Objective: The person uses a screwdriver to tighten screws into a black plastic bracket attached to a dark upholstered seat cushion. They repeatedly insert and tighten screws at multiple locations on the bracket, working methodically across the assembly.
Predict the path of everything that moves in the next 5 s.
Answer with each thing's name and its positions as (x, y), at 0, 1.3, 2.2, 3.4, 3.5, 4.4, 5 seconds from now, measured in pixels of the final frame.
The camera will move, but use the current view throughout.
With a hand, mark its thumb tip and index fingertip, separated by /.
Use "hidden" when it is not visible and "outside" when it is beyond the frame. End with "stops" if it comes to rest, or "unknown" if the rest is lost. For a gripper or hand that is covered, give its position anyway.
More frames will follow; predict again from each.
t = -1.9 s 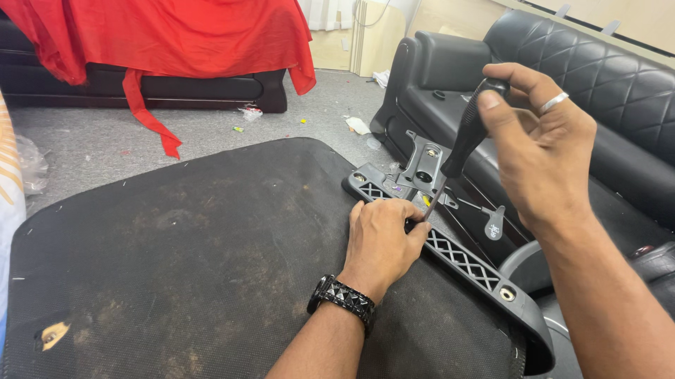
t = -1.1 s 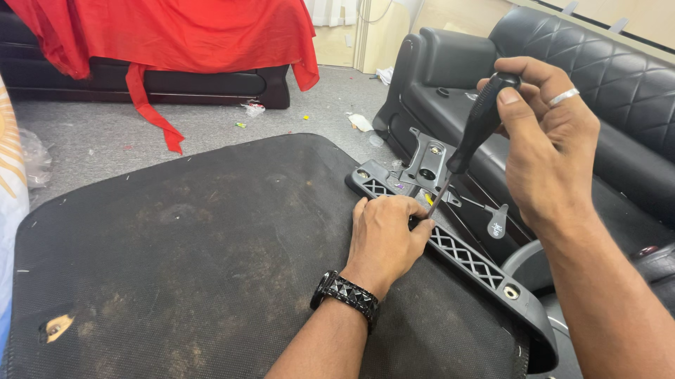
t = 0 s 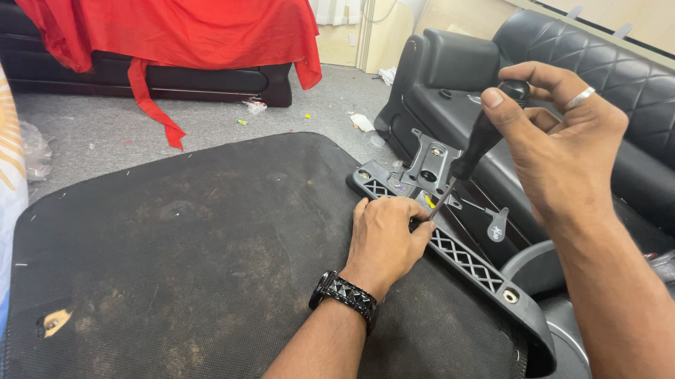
right hand: (490, 100)/(505, 76) (520, 93)/(504, 73) (498, 92)/(507, 73) (529, 105)/(524, 80) (525, 86)/(520, 68) (509, 99)/(508, 70) (484, 92)/(482, 65)

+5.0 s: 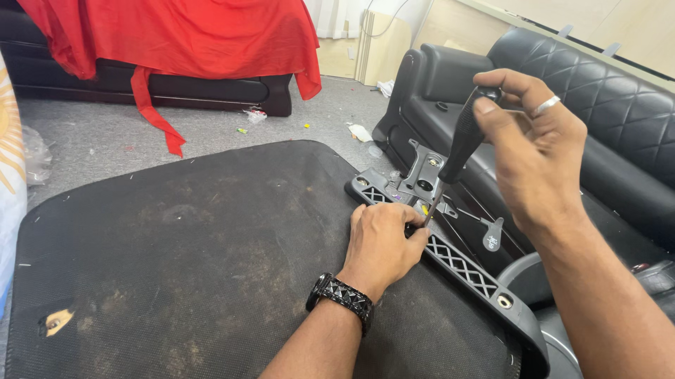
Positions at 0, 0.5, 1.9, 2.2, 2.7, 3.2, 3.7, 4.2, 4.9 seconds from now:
right hand: (477, 103)/(475, 77) (464, 107)/(476, 80) (473, 106)/(464, 83) (475, 106)/(470, 81) (483, 103)/(475, 86) (480, 104)/(490, 79) (506, 109)/(502, 86) (498, 111)/(493, 83) (489, 118)/(494, 87)

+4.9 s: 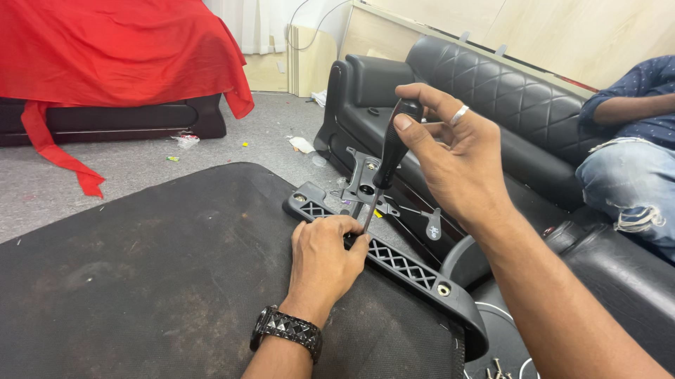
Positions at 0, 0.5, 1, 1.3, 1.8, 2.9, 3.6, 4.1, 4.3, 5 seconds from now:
black-handled screwdriver: (389, 164) (385, 167) (385, 161) (385, 161) (382, 158) (384, 158) (380, 158) (457, 193) (448, 229) (421, 265)
left hand: (366, 236)/(361, 234) (364, 235)/(359, 231) (364, 233)/(360, 230) (364, 234)/(360, 230) (364, 233)/(358, 230) (364, 232)/(358, 227) (363, 233)/(358, 227) (362, 233)/(357, 232) (362, 231)/(357, 233) (358, 220)/(353, 223)
right hand: (398, 125)/(399, 95) (390, 124)/(396, 98) (390, 114)/(395, 89) (388, 107)/(393, 85) (398, 108)/(398, 83) (399, 101)/(400, 79) (380, 129)/(394, 78) (460, 112)/(456, 90) (427, 156)/(418, 143) (375, 226)/(372, 204)

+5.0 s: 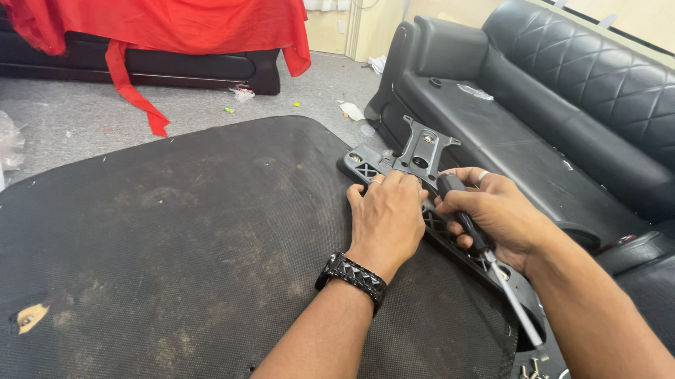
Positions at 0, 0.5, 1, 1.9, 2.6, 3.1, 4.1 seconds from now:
black-handled screwdriver: (484, 251) (462, 219) (378, 213) (384, 220) (382, 219) (380, 220) (396, 217)
left hand: (421, 194)/(413, 197) (433, 159)/(417, 170) (403, 166)/(392, 164) (409, 183)/(398, 181) (412, 181)/(400, 179) (409, 183)/(400, 178) (435, 194)/(413, 160)
right hand: (439, 203)/(437, 180) (466, 144)/(453, 145) (415, 206)/(430, 202) (416, 205)/(419, 197) (423, 204)/(425, 201) (415, 213)/(422, 208) (453, 193)/(452, 184)

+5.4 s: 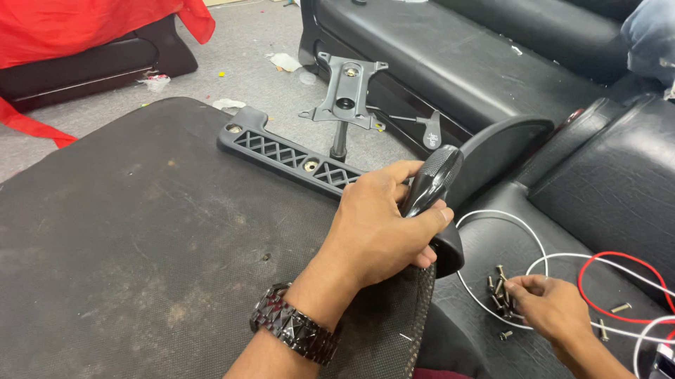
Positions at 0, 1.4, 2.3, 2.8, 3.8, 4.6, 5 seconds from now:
black-handled screwdriver: (413, 211) (259, 216) (254, 208) (264, 182) (295, 176) (313, 173) (311, 161)
dark upholstered seat cushion: (163, 268) (164, 308) (139, 339) (119, 344) stops
black plastic lattice armrest bracket: (340, 178) (385, 203) (375, 212) (368, 216) (364, 222) (365, 225) (369, 220)
small metal screw: (503, 279) hidden hidden (284, 150) (295, 172) (300, 180) hidden
left hand: (445, 211)/(439, 185) (264, 165)/(261, 164) (241, 147)/(254, 150) (206, 130)/(262, 139) (284, 139)/(299, 166) (262, 149)/(276, 161) (286, 185)/(278, 173)
right hand: (512, 287)/(511, 290) (431, 205)/(425, 234) (310, 194)/(342, 155) (300, 158)/(301, 148) (290, 177)/(281, 164) (295, 163)/(300, 116) (314, 149)/(312, 116)

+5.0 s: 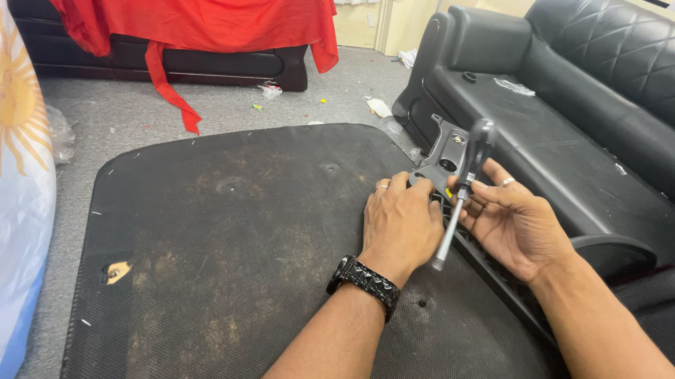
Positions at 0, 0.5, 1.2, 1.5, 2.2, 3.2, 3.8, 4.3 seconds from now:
black-handled screwdriver: (462, 194) (515, 135) (481, 119) (474, 110) (464, 106) (462, 112) stops
left hand: (435, 205)/(426, 193) (457, 225)/(414, 185) (460, 230)/(408, 181) (459, 229)/(407, 180) (456, 227)/(405, 175) (459, 227)/(405, 175) (457, 225)/(416, 182) (454, 224)/(413, 181)
right hand: (481, 185)/(469, 158) (525, 126)/(592, 92) (475, 123)/(564, 59) (470, 99)/(533, 41) (483, 59)/(505, 38) (481, 49)/(510, 41) (508, 18)/(528, 40) (508, 19)/(501, 49)

